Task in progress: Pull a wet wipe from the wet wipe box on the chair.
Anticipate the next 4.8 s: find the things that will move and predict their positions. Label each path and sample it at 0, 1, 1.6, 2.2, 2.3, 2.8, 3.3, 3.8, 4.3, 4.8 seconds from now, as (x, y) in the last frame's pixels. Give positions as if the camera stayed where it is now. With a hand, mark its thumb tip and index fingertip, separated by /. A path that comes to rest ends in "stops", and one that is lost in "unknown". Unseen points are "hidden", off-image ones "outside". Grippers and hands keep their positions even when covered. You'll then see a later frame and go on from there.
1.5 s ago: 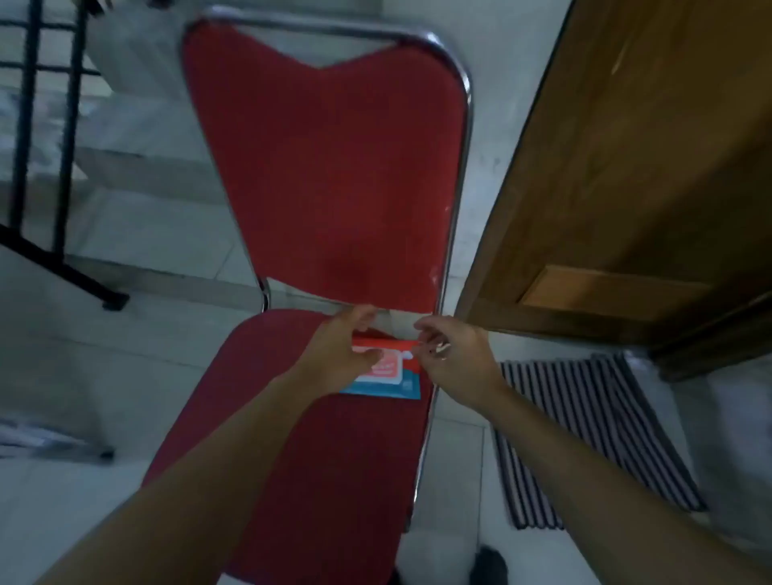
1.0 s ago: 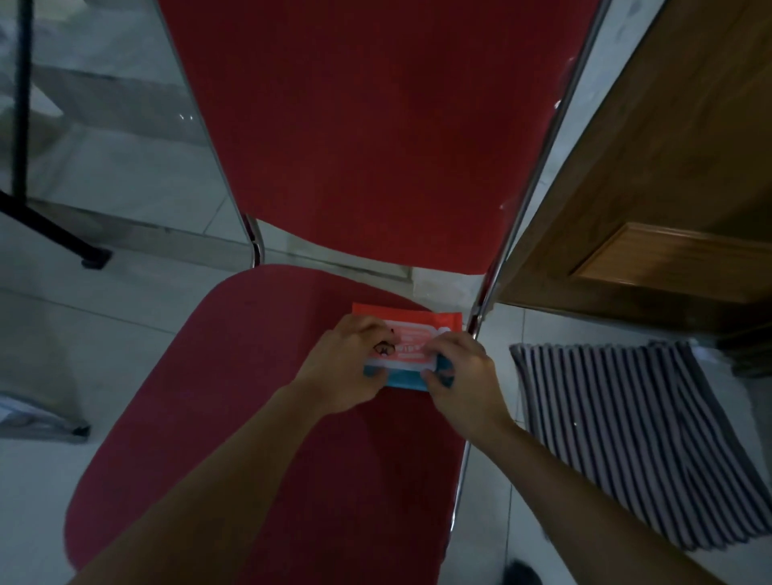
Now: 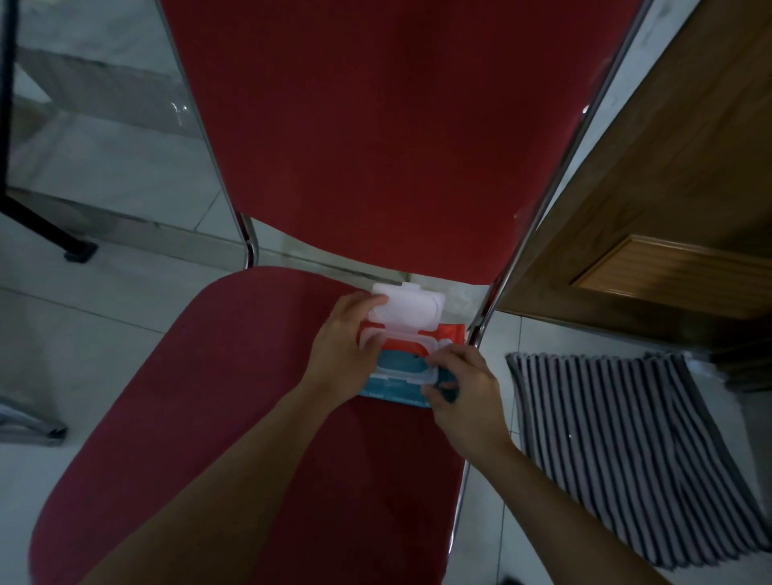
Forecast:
red and blue wet wipe pack with flip lid: (404, 361) (401, 358) (388, 360) (399, 366) (398, 366) (401, 374) (402, 369) (408, 367) (395, 365) (394, 365)
white wet wipe: hidden hidden (390, 353) (395, 346) (398, 345) (422, 330) (467, 418) hidden hidden hidden
left hand: (381, 334)/(386, 298) (387, 351)/(384, 297) (369, 344)/(376, 301) (366, 344)/(377, 299) (366, 343)/(377, 298) (366, 349)/(378, 304) (348, 346)/(380, 310) (385, 337)/(383, 307) (371, 336)/(380, 308) (370, 327)/(384, 303)
right hand: (426, 386)/(423, 360) (416, 353)/(411, 352) (406, 349)/(391, 345) (411, 328)/(404, 331) (416, 327)/(410, 331) (454, 297)/(453, 300) (455, 343)/(449, 347) (436, 371)/(414, 349) (418, 380)/(399, 346) (381, 391)/(385, 353)

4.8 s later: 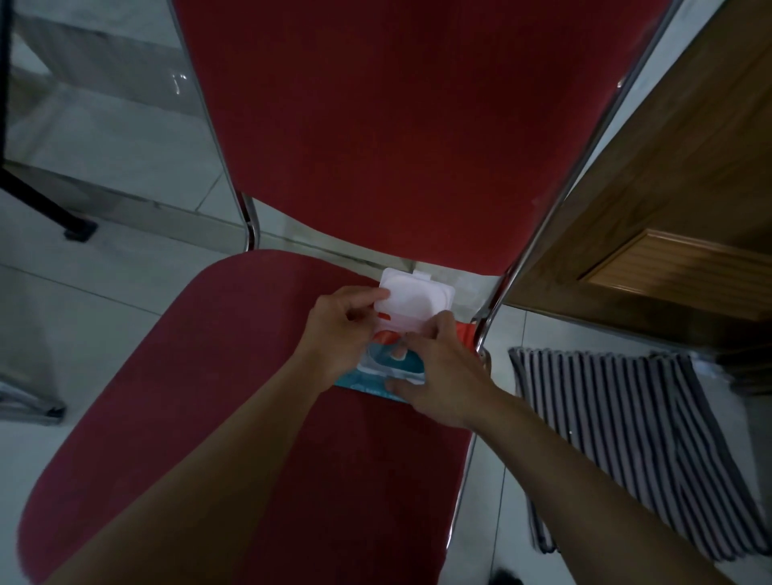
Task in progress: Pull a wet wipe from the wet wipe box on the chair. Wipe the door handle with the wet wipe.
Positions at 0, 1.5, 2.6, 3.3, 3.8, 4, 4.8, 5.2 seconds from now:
red and blue wet wipe pack with flip lid: (397, 356) (420, 371) (656, 491) hidden hidden hidden hidden hidden
white wet wipe: hidden (477, 382) outside hidden hidden hidden hidden hidden
left hand: (373, 316)/(389, 291) (399, 363)/(399, 346) outside unknown
right hand: (382, 382)/(388, 343) (455, 394)/(440, 355) outside unknown

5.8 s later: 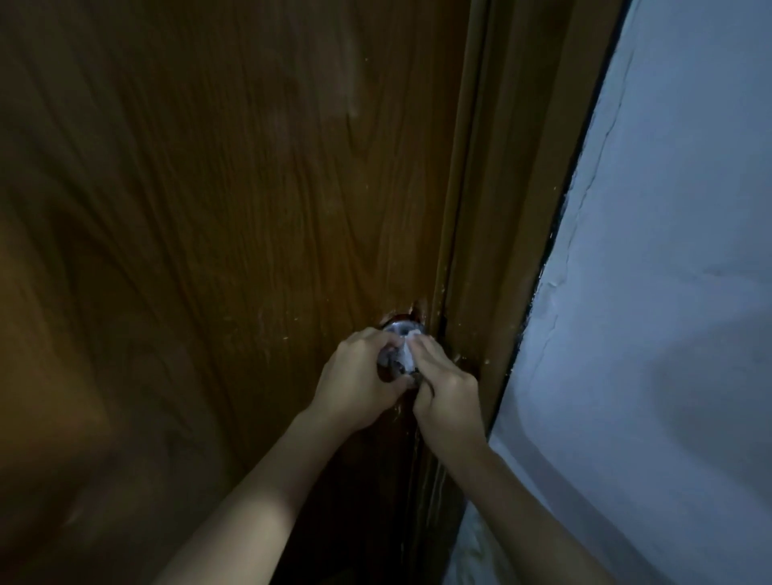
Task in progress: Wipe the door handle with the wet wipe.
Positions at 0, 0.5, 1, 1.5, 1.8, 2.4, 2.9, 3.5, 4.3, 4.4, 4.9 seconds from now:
white wet wipe: (409, 351) (421, 355) (430, 352) (421, 352) (426, 353) (422, 394) (420, 389) (424, 387) (427, 385) (444, 364) (429, 424)
right hand: (423, 370)/(414, 333) (430, 385)/(424, 344) (433, 380)/(429, 340) (426, 392)/(422, 346) (427, 388)/(426, 351) (429, 390)/(423, 351) (415, 398)/(404, 370) (420, 380)/(412, 351) (436, 393)/(431, 369) (450, 374)/(445, 349) (442, 424)/(427, 394)

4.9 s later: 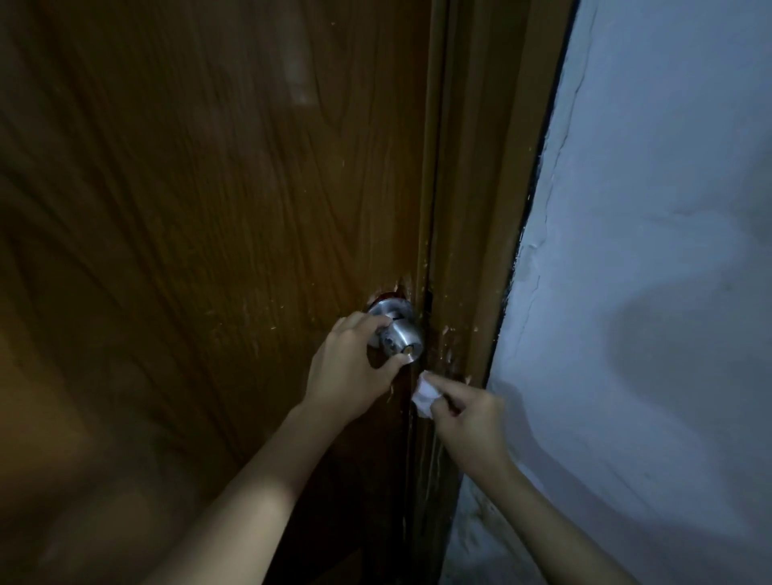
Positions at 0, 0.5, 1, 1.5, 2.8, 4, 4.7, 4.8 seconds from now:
white wet wipe: (426, 396) (389, 383) (427, 334) (414, 320) (391, 332) (426, 340) (394, 338) (397, 349)
left hand: (407, 351)/(391, 309) (385, 373)/(391, 345) (413, 345)/(421, 325) (410, 336)/(407, 318) (390, 345)/(389, 318) (411, 365)/(430, 352) (402, 351)/(384, 330) (395, 353)/(394, 335)
right hand: (437, 394)/(421, 368) (407, 387)/(389, 367) (452, 368)/(435, 351) (446, 367)/(433, 335) (433, 363)/(425, 326) (464, 385)/(451, 345) (432, 385)/(430, 335) (433, 383)/(430, 325)

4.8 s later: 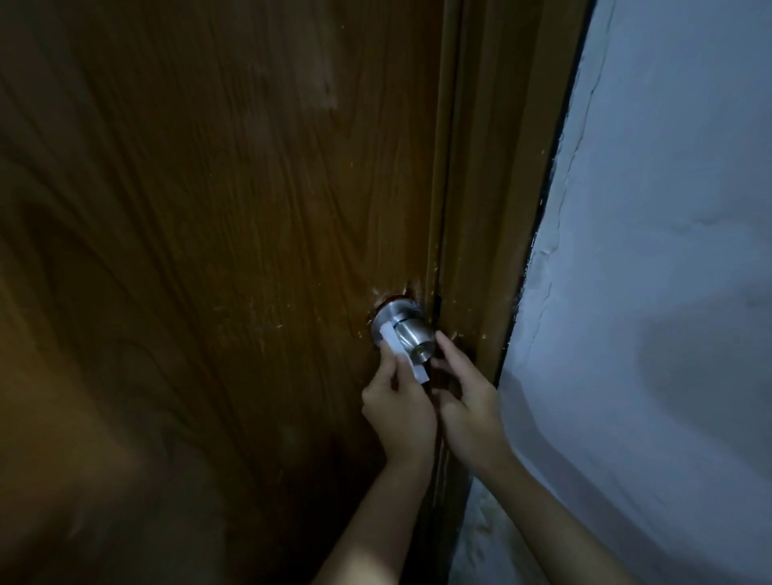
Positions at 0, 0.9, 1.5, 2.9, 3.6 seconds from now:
white wet wipe: (403, 352) (391, 377) (416, 299) (420, 309) (420, 311)
left hand: (400, 356)/(401, 338) (395, 377)/(419, 365) (414, 351)/(375, 300) (413, 355)/(381, 302) (417, 349)/(386, 285)
right hand: (438, 389)/(437, 329) (444, 362)/(437, 346) (426, 315)/(418, 305) (409, 313)/(407, 311) (427, 311)/(413, 308)

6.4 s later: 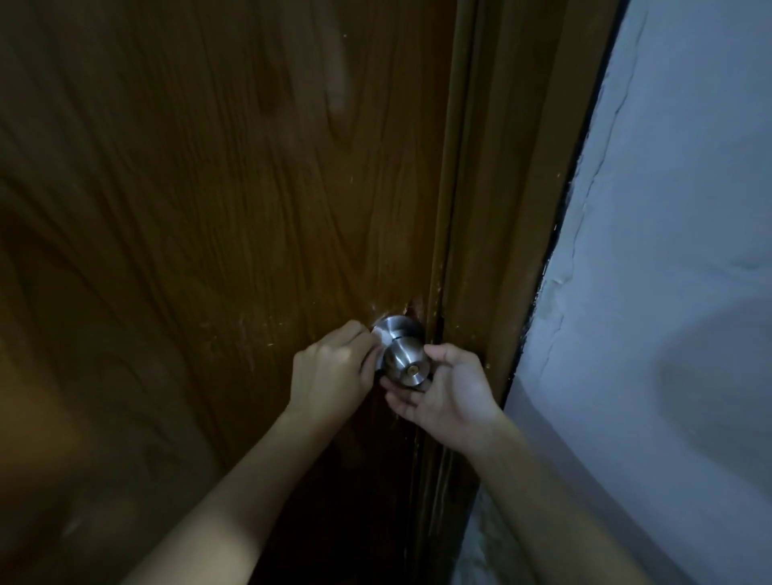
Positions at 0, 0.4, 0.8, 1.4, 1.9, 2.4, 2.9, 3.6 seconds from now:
white wet wipe: (381, 341) (408, 332) (379, 347) (399, 342) (416, 338) (423, 350) (373, 353) (413, 365)
left hand: (376, 348)/(372, 350) (397, 341)/(395, 338) (372, 347)/(368, 352) (424, 317)/(414, 302) (344, 357)/(347, 348) (383, 381)/(381, 358) (374, 357)/(366, 344) (397, 347)/(406, 346)
right hand: (419, 350)/(393, 351) (416, 353)/(391, 352) (415, 351)/(395, 352) (420, 354)/(423, 304) (413, 363)/(429, 331) (428, 348)/(416, 351) (429, 349)/(379, 359) (428, 358)/(415, 345)

